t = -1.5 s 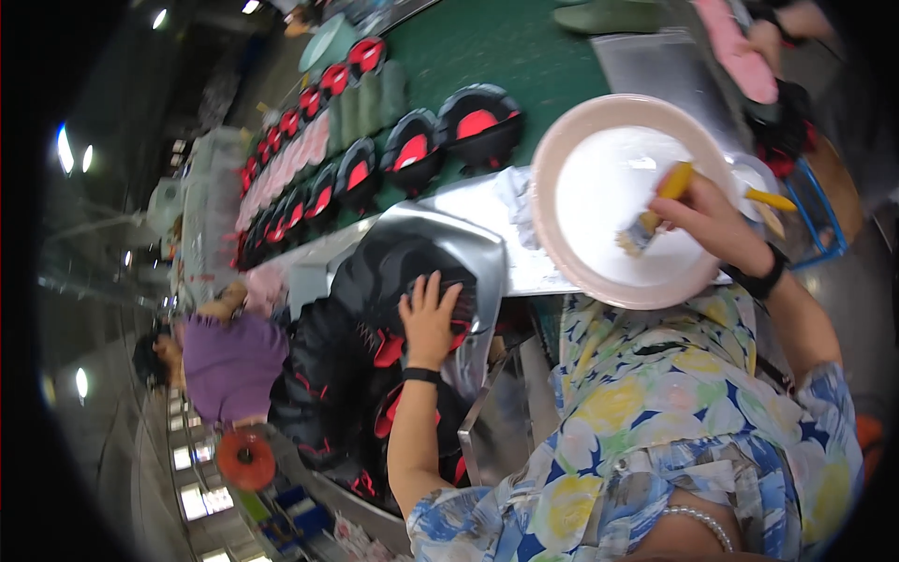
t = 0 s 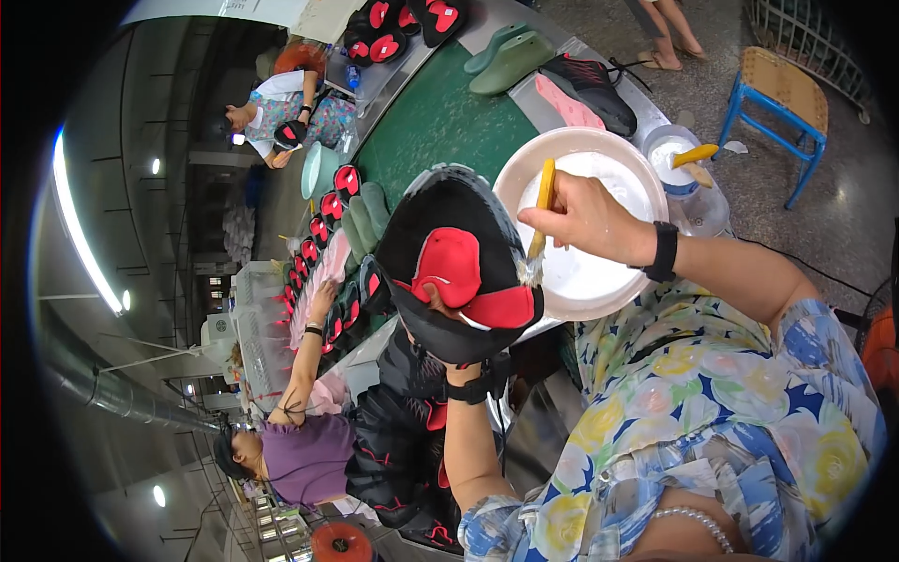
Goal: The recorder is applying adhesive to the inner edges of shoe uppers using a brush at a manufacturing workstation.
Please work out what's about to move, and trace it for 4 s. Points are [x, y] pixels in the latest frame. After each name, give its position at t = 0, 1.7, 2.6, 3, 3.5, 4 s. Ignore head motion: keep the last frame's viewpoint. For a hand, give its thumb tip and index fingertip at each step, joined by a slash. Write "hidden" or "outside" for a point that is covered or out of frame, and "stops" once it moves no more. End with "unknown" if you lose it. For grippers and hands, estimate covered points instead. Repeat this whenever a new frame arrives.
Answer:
yellow-handled glue brush: [541, 218] [528, 241] [587, 219] [594, 236] [608, 220] [630, 200]
black shoe upper with red lining: [452, 264] [519, 334] [393, 298] [428, 211] [470, 157] [447, 131]
left hand: [428, 284]/[412, 277] [485, 304]/[470, 285] [392, 329]/[387, 313] [438, 241]/[422, 234] [445, 186]/[442, 164] [543, 91]/[564, 63]
right hand: [527, 216]/[546, 211] [527, 261]/[527, 240] [581, 227]/[585, 213] [594, 242]/[596, 228] [604, 231]/[606, 219] [624, 212]/[627, 201]

